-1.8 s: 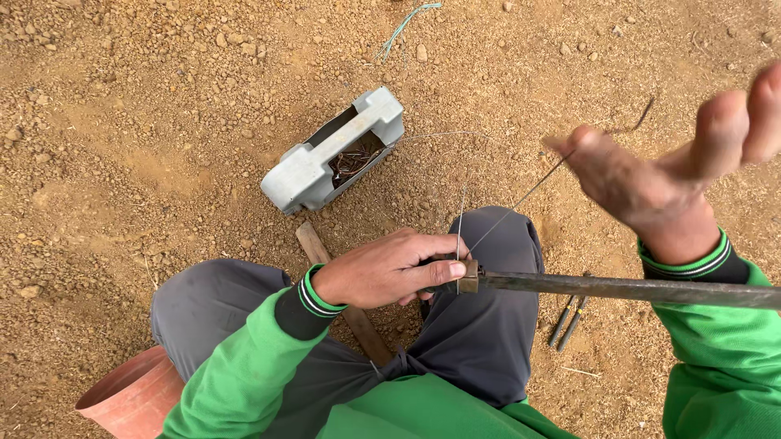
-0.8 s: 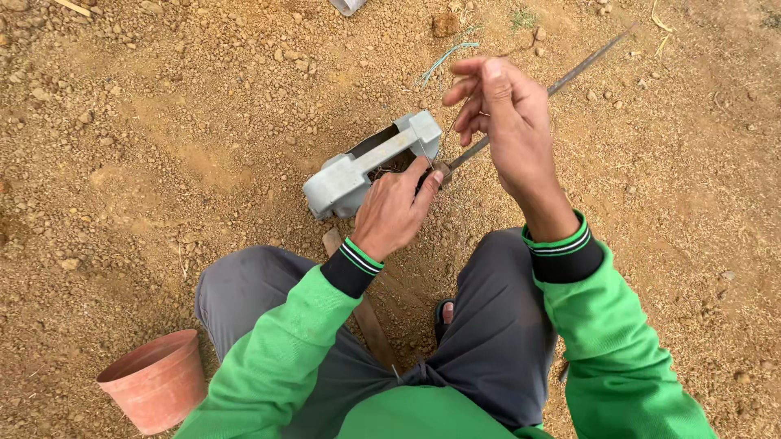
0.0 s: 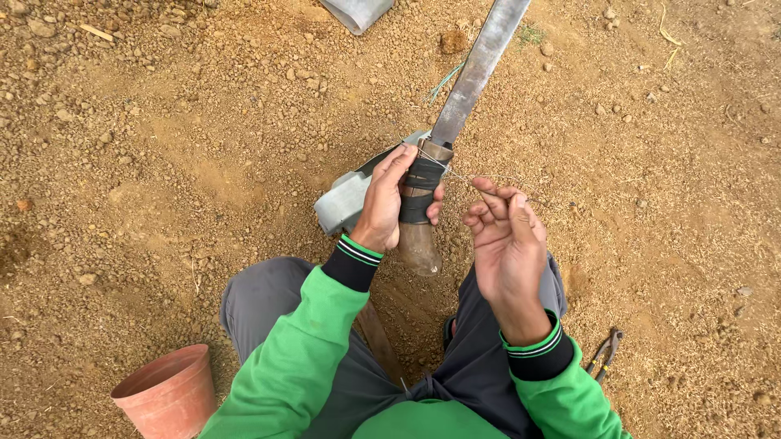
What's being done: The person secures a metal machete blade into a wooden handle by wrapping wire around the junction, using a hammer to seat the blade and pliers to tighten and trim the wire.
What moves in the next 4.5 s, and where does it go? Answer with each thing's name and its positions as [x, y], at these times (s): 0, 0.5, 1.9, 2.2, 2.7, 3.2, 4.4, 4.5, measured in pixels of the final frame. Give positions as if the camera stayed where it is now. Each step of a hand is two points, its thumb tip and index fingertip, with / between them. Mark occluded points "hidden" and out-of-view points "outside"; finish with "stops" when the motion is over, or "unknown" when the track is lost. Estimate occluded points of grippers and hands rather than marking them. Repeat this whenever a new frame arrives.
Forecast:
machete with wooden handle: [461, 100] [506, 130] [595, 260] [567, 225] [501, 165] [482, 157] [477, 138] [481, 139]
thin metal wire: [442, 167] [457, 190] [488, 238] [475, 224] [453, 199] [448, 195] [443, 181] [441, 181]
left hand: [409, 147]/[433, 160] [430, 170]/[453, 187] [493, 257]/[479, 266] [481, 238]/[461, 246] [454, 204]/[439, 203] [443, 194]/[434, 191] [445, 196]/[429, 171] [446, 198]/[432, 173]
right hand: [523, 196]/[504, 195] [510, 197]/[494, 195] [493, 216]/[487, 206] [504, 203]/[496, 190] [494, 219]/[500, 201] [462, 205]/[459, 200] [445, 184]/[460, 159] [440, 184]/[450, 158]

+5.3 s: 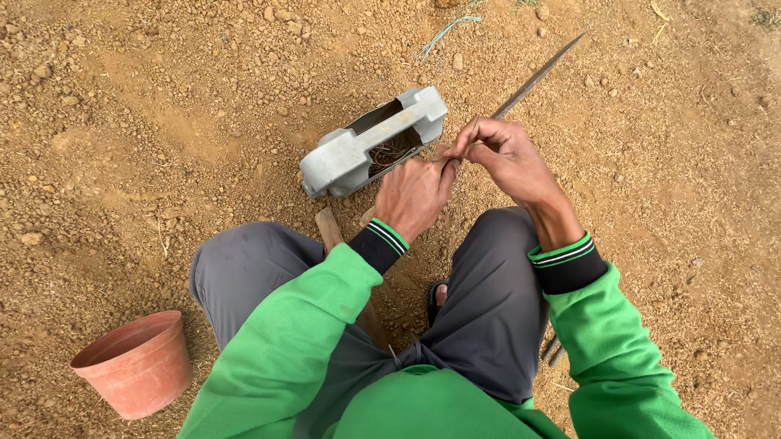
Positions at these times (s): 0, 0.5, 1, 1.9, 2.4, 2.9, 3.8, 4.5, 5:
machete with wooden handle: [502, 110] [459, 131] [465, 126] [476, 99] [467, 89] [435, 63] [438, 63] [457, 83] [459, 88]
thin metal wire: [449, 159] [435, 149] [434, 152] [462, 134] [454, 141] [440, 130] [425, 152] [434, 155] [438, 154]
pincer pliers with yellow bands: [554, 349] [554, 349] [578, 301] [665, 260] [747, 220] [745, 262] [512, 241] [501, 232] [503, 236]
left hand: [457, 162]/[449, 163] [435, 160]/[425, 158] [435, 160]/[434, 168] [452, 166]/[445, 134] [445, 172]/[421, 108] [447, 170]/[415, 100] [412, 163]/[397, 93] [422, 177]/[412, 101] [420, 177]/[415, 102]
right hand: [463, 148]/[456, 150] [574, 222]/[571, 217] [546, 322]/[575, 331] [623, 296]/[629, 301] [699, 321]/[736, 303] [655, 345]/[638, 279] [561, 300]/[481, 245] [549, 284]/[499, 264] [553, 273]/[490, 245]

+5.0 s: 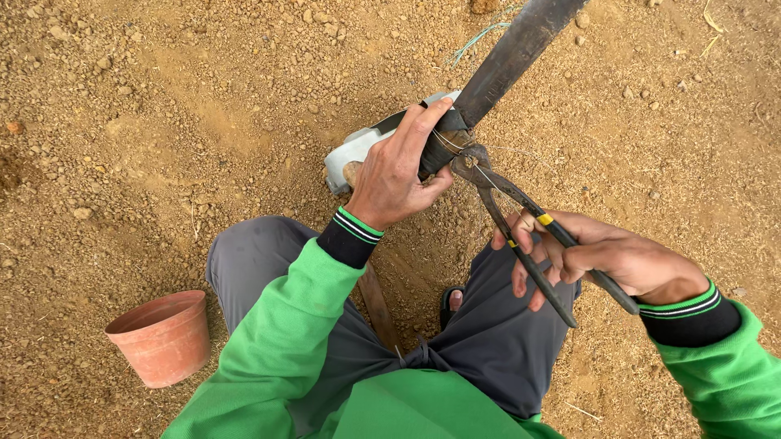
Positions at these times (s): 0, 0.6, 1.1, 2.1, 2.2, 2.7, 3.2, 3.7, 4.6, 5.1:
machete with wooden handle: [488, 85] [496, 94] [486, 85] [482, 83] [482, 83] [477, 80] [488, 88] [485, 87] [469, 115] [463, 86]
thin metal wire: [464, 149] [465, 157] [461, 153] [459, 148] [459, 149] [460, 149] [460, 154] [456, 151] [453, 167] [463, 145]
pincer pliers with yellow bands: [515, 217] [520, 222] [516, 213] [511, 201] [511, 202] [513, 204] [517, 205] [520, 199] [531, 178] [553, 185]
left hand: [446, 170]/[445, 97] [452, 177]/[451, 107] [449, 172]/[445, 104] [451, 167]/[443, 103] [452, 167]/[444, 103] [455, 165]/[441, 108] [455, 175]/[443, 131] [451, 175]/[434, 129] [453, 191]/[439, 190] [462, 164]/[449, 155]
right hand: [570, 271]/[509, 240] [574, 267]/[527, 245] [548, 262]/[514, 221] [530, 212]/[500, 228] [528, 214]/[502, 229] [517, 221]/[501, 235] [507, 229]/[506, 230] [512, 225]/[520, 204] [567, 179]/[542, 149] [573, 217]/[555, 161]

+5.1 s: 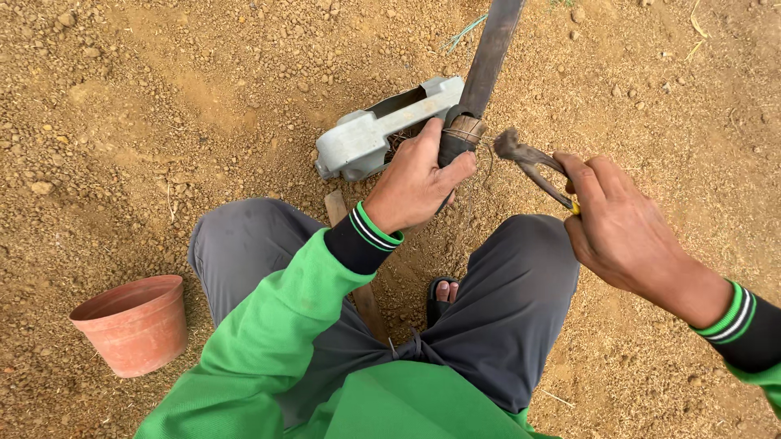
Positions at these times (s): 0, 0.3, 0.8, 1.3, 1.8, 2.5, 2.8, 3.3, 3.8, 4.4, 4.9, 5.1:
machete with wooden handle: [481, 76] [473, 60] [501, 79] [497, 79] [505, 82] [519, 86] [523, 87] [494, 71] [500, 76] [490, 76] [507, 84] [511, 86]
thin metal wire: [476, 138] [478, 130] [484, 159] [479, 165] [481, 168] [489, 170] [487, 170] [483, 156] [488, 160] [484, 160] [480, 165] [482, 169]
pincer pliers with yellow bands: [561, 183] [606, 200] [567, 231] [568, 238] [561, 230] [569, 233] [562, 236] [653, 239] [538, 269] [546, 241] [561, 235] [559, 233]
left hand: [475, 157]/[459, 147] [475, 148]/[460, 114] [475, 171]/[477, 123] [463, 149]/[476, 128] [468, 155]/[480, 130] [476, 154]/[481, 124] [479, 156]/[481, 130] [470, 146]/[461, 106] [473, 153]/[468, 120] stops
right hand: [579, 216]/[565, 159] [624, 247]/[573, 201] [612, 278]/[537, 222] [619, 279]/[539, 233] [618, 267]/[531, 228] [626, 268]/[538, 227] [617, 273]/[532, 228] [683, 303]/[605, 216] [578, 309]/[499, 249] [588, 279]/[510, 221] [579, 257]/[516, 235] [562, 224]/[524, 249]

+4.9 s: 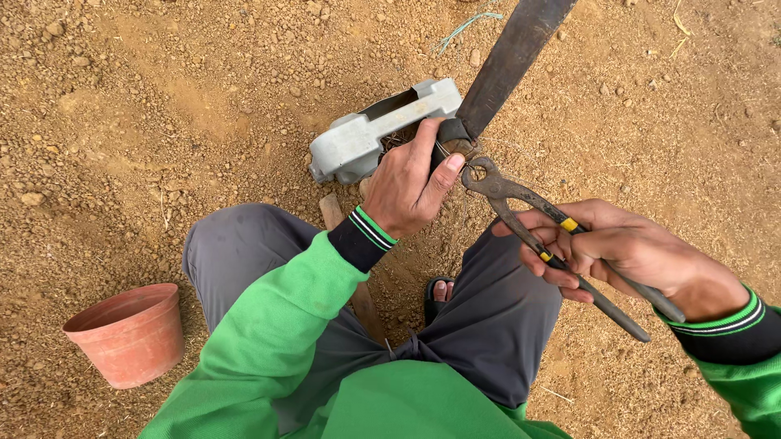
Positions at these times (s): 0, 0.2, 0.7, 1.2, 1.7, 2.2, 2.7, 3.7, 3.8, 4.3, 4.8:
machete with wooden handle: [493, 85] [497, 87] [499, 93] [468, 84] [468, 77] [502, 99] [475, 84] [488, 92] [496, 95] [466, 74] [465, 79]
thin metal wire: [469, 165] [471, 169] [474, 161] [460, 152] [464, 155] [458, 174] [456, 155] [453, 170] [454, 171] [461, 147] [455, 150]
pincer pliers with yellow bands: [549, 232] [547, 230] [540, 200] [531, 200] [541, 229] [534, 234] [546, 201] [531, 239] [534, 235] [550, 178] [547, 212]
left hand: [459, 156]/[449, 115] [462, 156]/[453, 117] [467, 151]/[452, 122] [485, 176]/[447, 137] [483, 192]/[450, 131] [466, 190]/[440, 124] [439, 149]/[429, 115] [438, 162]/[433, 122] [442, 163]/[435, 124] [447, 143]/[431, 120] [443, 139]/[439, 117]
right hand: [567, 253]/[506, 233] [550, 221]/[514, 247] [529, 221]/[557, 188] [537, 235]/[556, 203] [579, 225]/[523, 197] [547, 246]/[514, 251] [555, 235]/[583, 204] [539, 247]/[520, 255] [532, 248]/[528, 256] [576, 186]/[572, 151] [548, 245]/[549, 237]

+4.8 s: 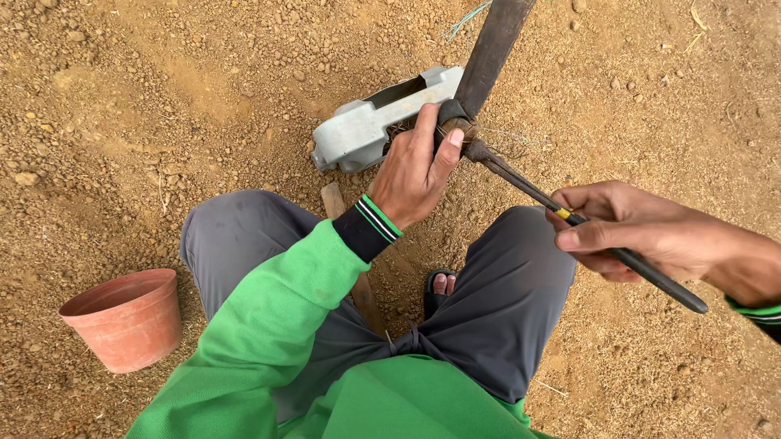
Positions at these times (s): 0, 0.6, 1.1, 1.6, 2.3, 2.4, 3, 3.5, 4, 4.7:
machete with wooden handle: [483, 67] [488, 79] [515, 89] [480, 70] [488, 76] [487, 75] [479, 69] [491, 75] [503, 78] [495, 76]
thin metal wire: [469, 141] [463, 150] [471, 153] [463, 142] [470, 158] [468, 157] [466, 137] [480, 155] [477, 166] [475, 166]
pincer pliers with yellow bands: [559, 210] [530, 233] [541, 206] [553, 213] [541, 235] [539, 230] [542, 182] [552, 220] [543, 234] [562, 236]
left hand: [458, 130]/[453, 107] [451, 142]/[448, 108] [463, 149]/[448, 119] [455, 132]/[441, 106] [450, 147]/[445, 103] [447, 147]/[443, 103] [454, 128]/[441, 99] [458, 141]/[447, 102] [461, 151]/[453, 109] [452, 146]/[453, 115]
right hand: [559, 243]/[559, 234] [541, 240]/[543, 241] [563, 235]/[562, 223] [556, 250]/[550, 213] [587, 254]/[501, 240] [564, 228]/[498, 242] [541, 191]/[567, 162] [567, 260]/[538, 198] [572, 275]/[517, 221] [593, 272]/[532, 230]

